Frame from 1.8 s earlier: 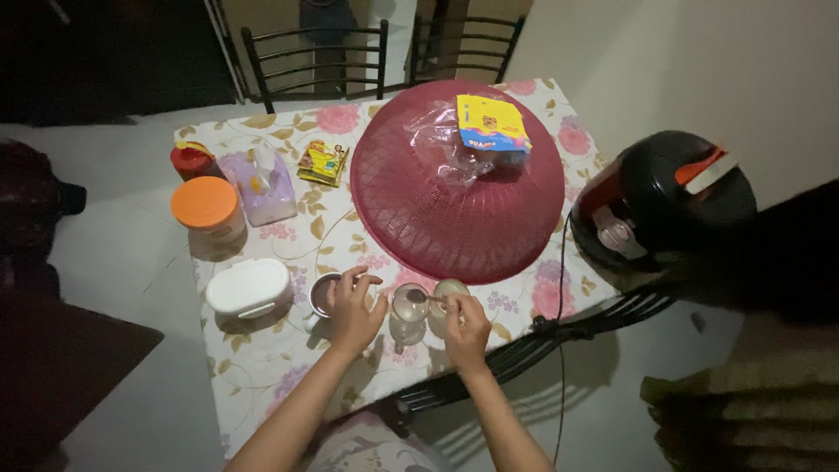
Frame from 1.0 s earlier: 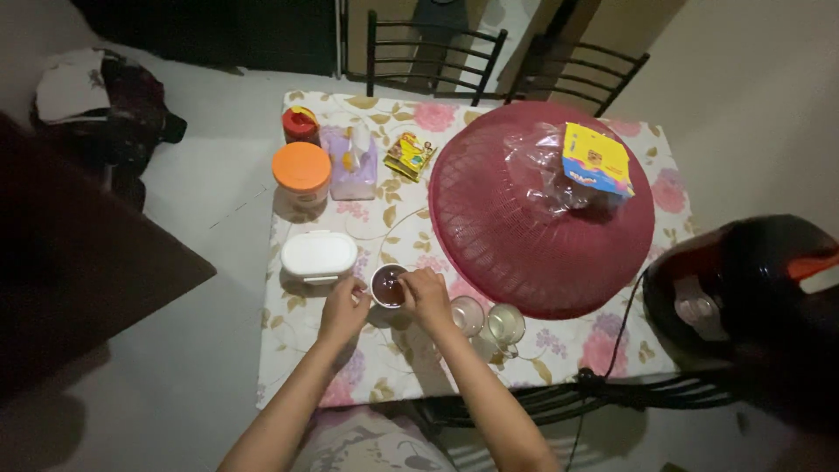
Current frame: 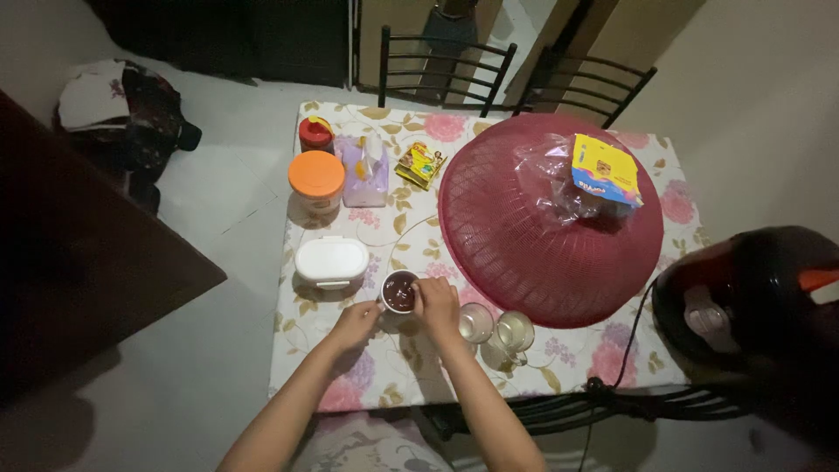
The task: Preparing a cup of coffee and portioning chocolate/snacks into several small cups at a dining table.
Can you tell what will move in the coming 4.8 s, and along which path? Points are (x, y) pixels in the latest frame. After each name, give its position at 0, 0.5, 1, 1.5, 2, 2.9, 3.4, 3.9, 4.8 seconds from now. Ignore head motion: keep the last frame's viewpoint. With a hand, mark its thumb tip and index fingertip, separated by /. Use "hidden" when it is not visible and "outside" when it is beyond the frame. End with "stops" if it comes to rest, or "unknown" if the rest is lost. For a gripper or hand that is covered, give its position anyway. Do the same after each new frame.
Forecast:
left hand: (382, 307)/(383, 322) (378, 304)/(381, 318) (376, 298)/(376, 303) (374, 296)/(377, 307) (376, 296)/(378, 310) (376, 299)/(378, 312) stops

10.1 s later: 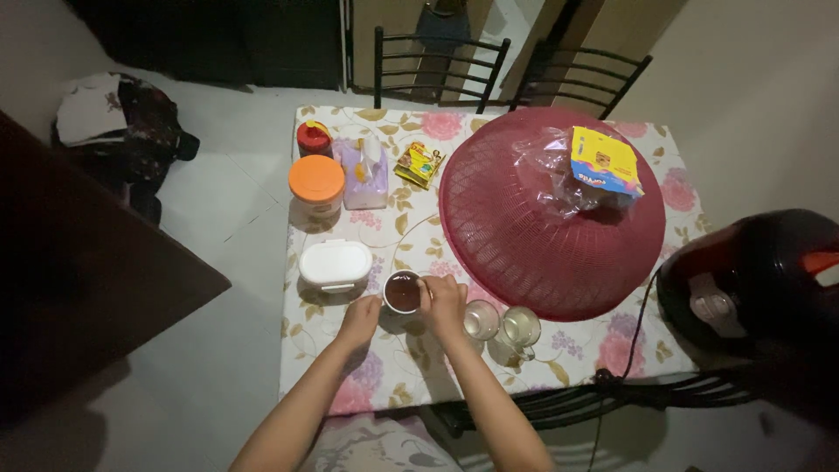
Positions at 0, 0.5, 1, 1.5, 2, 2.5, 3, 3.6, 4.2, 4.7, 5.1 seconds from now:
white mug of dark drink: (404, 295) (405, 295) (406, 295) (406, 296) (406, 295) (405, 295) (406, 292) (407, 288) (398, 284) (383, 257) (383, 255)
metal spoon: (419, 285) (417, 288) (419, 291) (419, 291) (419, 288) (417, 290) (422, 284) (423, 286) (420, 283) (398, 252) (396, 252)
left hand: (379, 295)/(382, 311) (381, 294)/(380, 307) (381, 296)/(383, 310) (381, 298)/(383, 312) (382, 294)/(380, 307) (381, 296)/(381, 307) (383, 293)/(382, 305) (383, 287)/(380, 303) (369, 288)/(376, 299) (360, 271)/(365, 284) (359, 271)/(365, 285)
right hand: (418, 284)/(418, 281) (416, 287)/(417, 284) (423, 288)/(422, 285) (421, 288)/(421, 284) (419, 287)/(419, 285) (421, 287)/(420, 285) (422, 285)/(422, 281) (433, 283)/(427, 282) (430, 275)/(426, 273) (399, 253)/(399, 251) (396, 251)/(394, 248)

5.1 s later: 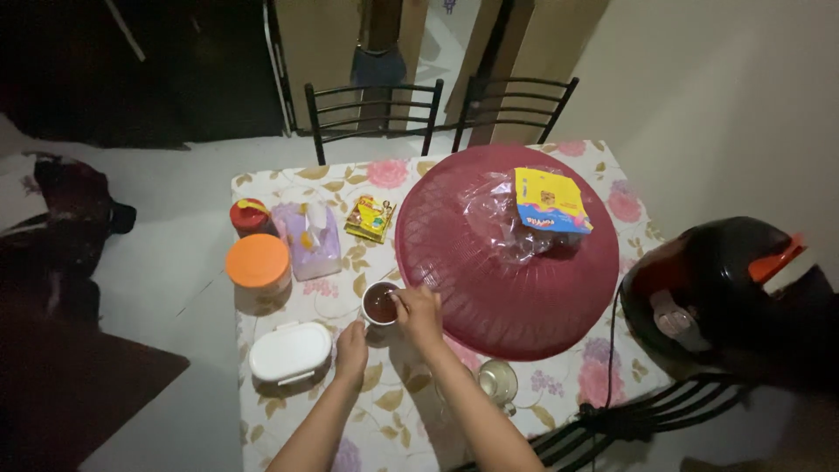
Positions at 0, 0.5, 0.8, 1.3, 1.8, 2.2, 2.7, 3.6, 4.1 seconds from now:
white mug of dark drink: (383, 305) (387, 305) (394, 306) (413, 281) stops
metal spoon: (393, 298) (399, 299) (409, 311) (496, 349) (508, 370) (498, 372) (471, 355) (411, 318) (411, 318)
pink powder container with white hinged lid: (290, 355) (290, 355) (290, 355) (290, 355) (290, 355) (290, 355) (290, 355) (330, 314) (320, 330)
left hand: (357, 322)/(366, 335) (363, 322)/(372, 333) (369, 317)/(368, 325) (400, 322)/(394, 320) (426, 325)/(427, 325) (415, 330)/(418, 334) (367, 342)/(370, 342) (343, 330)/(345, 336) (346, 331)/(342, 338)
right hand: (393, 297)/(391, 294) (401, 295)/(402, 298) (405, 310)/(401, 307) (506, 322)/(493, 323) (472, 334)/(474, 332) (470, 331)/(471, 327) (436, 332)/(453, 307) (373, 341)/(362, 280) (357, 359)/(368, 290)

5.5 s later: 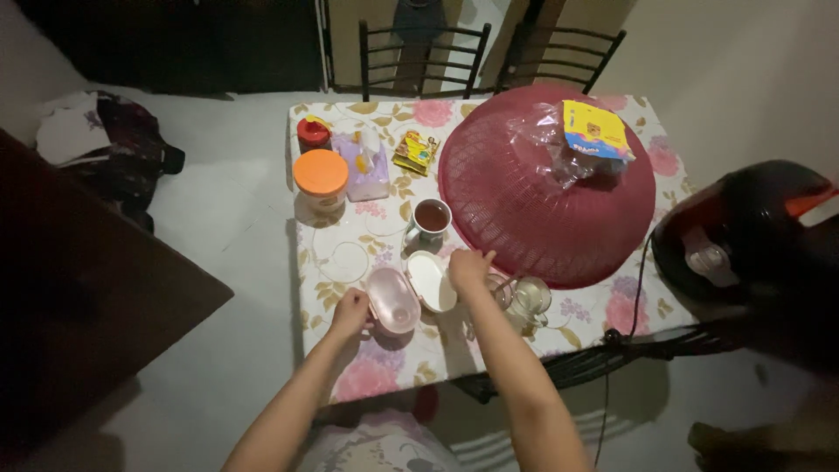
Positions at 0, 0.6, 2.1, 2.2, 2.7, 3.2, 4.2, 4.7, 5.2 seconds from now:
metal spoon: (506, 283) (506, 283) hidden hidden (570, 279) (581, 254) (508, 270) (487, 267) (482, 266)
pink powder container with white hinged lid: (392, 302) (398, 300) (416, 301) (416, 301) (416, 301) (416, 301) (460, 280) (458, 274) (461, 272)
left hand: (369, 296)/(371, 301) (376, 298)/(378, 305) (414, 278)/(406, 276) (430, 284)/(426, 277) (466, 286)/(462, 276) (419, 259)/(416, 254) (421, 276)/(413, 282) stops
right hand: (459, 261)/(460, 258) (402, 287)/(412, 286) (510, 266)/(522, 255) (514, 268)/(538, 257) (501, 280)/(502, 275) (530, 280)/(521, 273) (478, 290)/(473, 285) (468, 282)/(463, 277) (460, 279)/(455, 276)

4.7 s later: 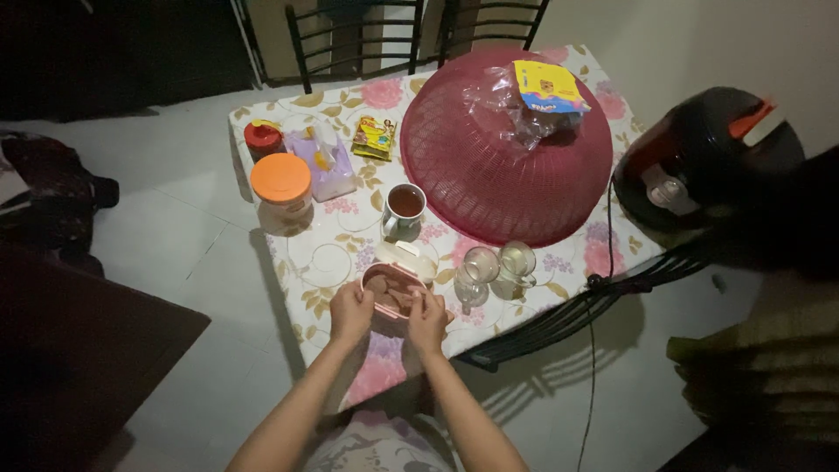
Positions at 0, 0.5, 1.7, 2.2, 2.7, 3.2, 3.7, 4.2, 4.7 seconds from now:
metal spoon: (400, 292) (395, 293) (401, 290) (417, 293) (464, 283) (468, 288) (405, 301) (396, 303) (404, 302)
right hand: (416, 292)/(411, 288) (408, 291)/(403, 287) (431, 289)/(420, 286) (448, 291)/(436, 294) (487, 293)/(483, 289) (481, 302)/(478, 297) (420, 303)/(417, 298) (410, 302)/(405, 301) (433, 302)/(422, 298)

